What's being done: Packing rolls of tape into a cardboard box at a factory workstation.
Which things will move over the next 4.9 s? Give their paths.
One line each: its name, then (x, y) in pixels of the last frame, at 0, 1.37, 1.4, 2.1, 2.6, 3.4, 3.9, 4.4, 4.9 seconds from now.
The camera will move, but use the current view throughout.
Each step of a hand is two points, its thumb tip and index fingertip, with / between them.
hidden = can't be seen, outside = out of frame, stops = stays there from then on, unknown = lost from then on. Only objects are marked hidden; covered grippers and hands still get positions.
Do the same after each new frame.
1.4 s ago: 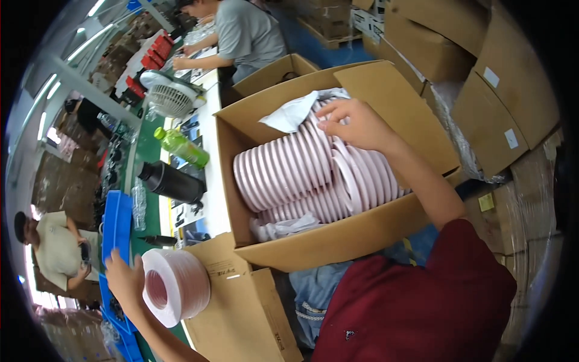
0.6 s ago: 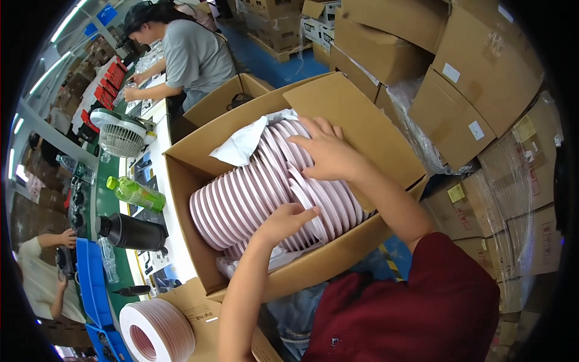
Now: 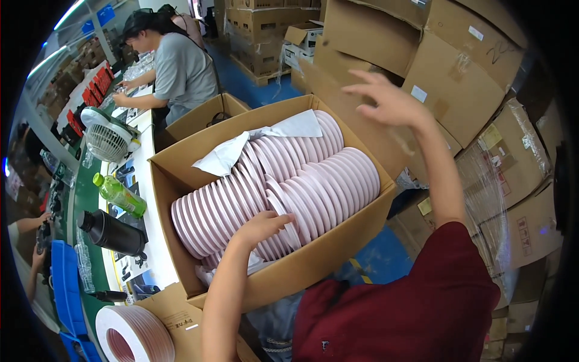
cardboard box flap: (355, 118) (367, 131) stops
pale pink tape ring: hidden (265, 200) (264, 195) (220, 150) (198, 154) (184, 149) (204, 159) (200, 154) (207, 149)
pale pink tape ring: hidden hidden hidden (239, 145) (253, 136) (258, 131) (257, 135) (262, 133) (261, 127)
left hand: (294, 216)/(283, 223) (273, 195)/(268, 209) (273, 194)/(267, 207) (247, 183)/(232, 171) (202, 184)/(195, 155) (171, 174)/(183, 153) (215, 167)/(206, 160) (213, 166)/(209, 156) (213, 162)/(214, 155)
right hand: (368, 111)/(349, 90) (317, 139)/(311, 140) (308, 141)/(300, 148) (254, 144)/(240, 140) (272, 129)/(256, 128) (275, 126)/(259, 128) (281, 119)/(260, 129) (271, 136)/(263, 127) (256, 132)/(248, 110)

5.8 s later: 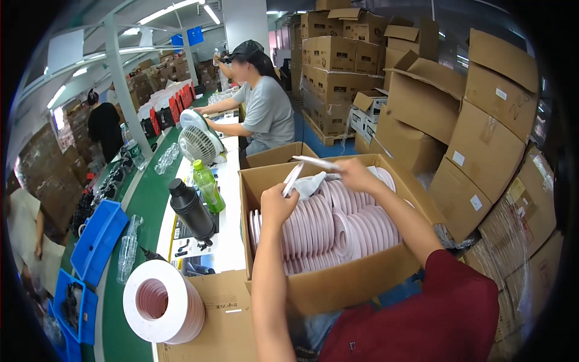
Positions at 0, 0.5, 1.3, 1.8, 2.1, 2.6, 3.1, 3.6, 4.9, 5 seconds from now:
pale pink tape ring: (292, 180) (290, 177) (281, 177) (290, 171) (288, 170) (284, 168) (284, 163) (285, 178) (149, 306) (144, 308)
pale pink tape ring: (318, 164) (320, 166) (316, 173) (317, 181) (324, 176) (322, 174) (325, 170) (318, 179) (145, 298) (140, 301)
left hand: (292, 188)/(289, 188) (294, 185)/(291, 184) (279, 188)/(276, 182) (289, 182)/(286, 173) (289, 189)/(287, 179) (283, 187)/(281, 177) (287, 186)/(281, 182) (250, 178)/(273, 177) (124, 292)/(110, 285) (125, 296)/(113, 291)
right hand: (340, 173)/(334, 170) (345, 169)/(339, 165) (332, 184)/(330, 180) (324, 191)/(319, 186) (324, 188)/(319, 184) (325, 187)/(319, 181) (327, 188)/(321, 183) (325, 184)/(321, 170) (328, 199)/(319, 190) (329, 197)/(320, 189)

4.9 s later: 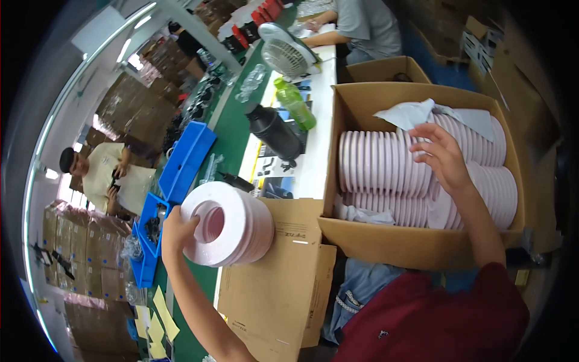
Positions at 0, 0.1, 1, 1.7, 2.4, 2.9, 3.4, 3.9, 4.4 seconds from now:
pale pink tape ring: (213, 224) (210, 224) (250, 188) stops
pale pink tape ring: hidden hidden (435, 192) (435, 195) (420, 128) (394, 118) (372, 100) (377, 112) (369, 102)
pale pink tape ring: hidden hidden hidden hidden (424, 124) (419, 113) (434, 120) (437, 122) (441, 117)
left hand: (197, 215)/(185, 209) (199, 218)/(190, 213) (328, 167)/(329, 138) (445, 215)/(428, 207) (408, 129)/(415, 127) (379, 122)/(385, 117) (378, 125)/(370, 102) (352, 106)/(365, 102) (363, 112)/(363, 99)
right hand: (427, 142)/(419, 126) (429, 140)/(420, 126) (452, 157)/(449, 145) (453, 151)/(452, 142) (427, 162)/(424, 145) (419, 147)/(416, 135) (445, 128)/(430, 122) (446, 127)/(431, 127) (447, 128)/(433, 118)

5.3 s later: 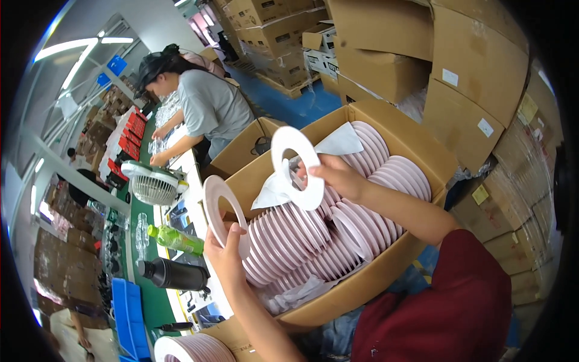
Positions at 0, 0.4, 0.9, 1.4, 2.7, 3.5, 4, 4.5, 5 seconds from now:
pale pink tape ring: (226, 216) (239, 215) (236, 195) (241, 199) (239, 170) (250, 183) (219, 181) (255, 205) (247, 205)
pale pink tape ring: (298, 168) (300, 156) (272, 123) (266, 155) (292, 173) (291, 174) (290, 168) (287, 166) (280, 140)
left hand: (235, 223)/(223, 214) (243, 215)/(245, 213) (246, 207)/(247, 205) (248, 209)/(246, 205) (257, 198)/(250, 189) (251, 194)/(244, 189) (243, 203)/(236, 194) (258, 218)/(256, 212) (252, 219)/(249, 215)
right hand: (311, 168)/(300, 167) (312, 156)/(307, 155) (299, 143)/(289, 140) (300, 153)/(288, 154) (311, 182)/(301, 177) (310, 182)/(298, 174) (309, 177)/(299, 170) (318, 163)/(307, 161) (314, 152)/(303, 148)

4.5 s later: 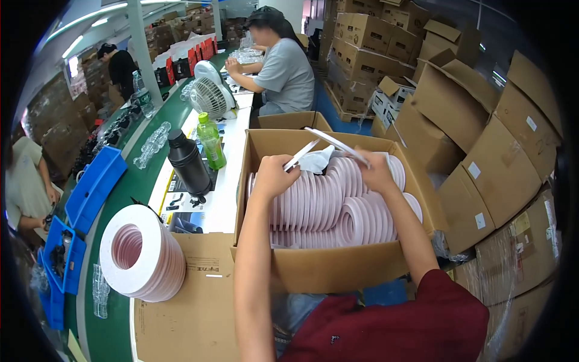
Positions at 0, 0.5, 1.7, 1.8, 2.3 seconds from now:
pale pink tape ring: (301, 155) (295, 151) (259, 157) (186, 176) (121, 249)
pale pink tape ring: (337, 146) (345, 126) (258, 151) (183, 170) (114, 243)
left hand: (297, 165)/(296, 161) (292, 163)/(290, 159) (237, 145)/(224, 133) (151, 166)/(139, 156) (106, 245)/(93, 230)
right hand: (360, 158)/(353, 152) (362, 149)/(357, 141) (323, 178)/(327, 149) (326, 185)/(321, 165) (354, 169)/(350, 164)

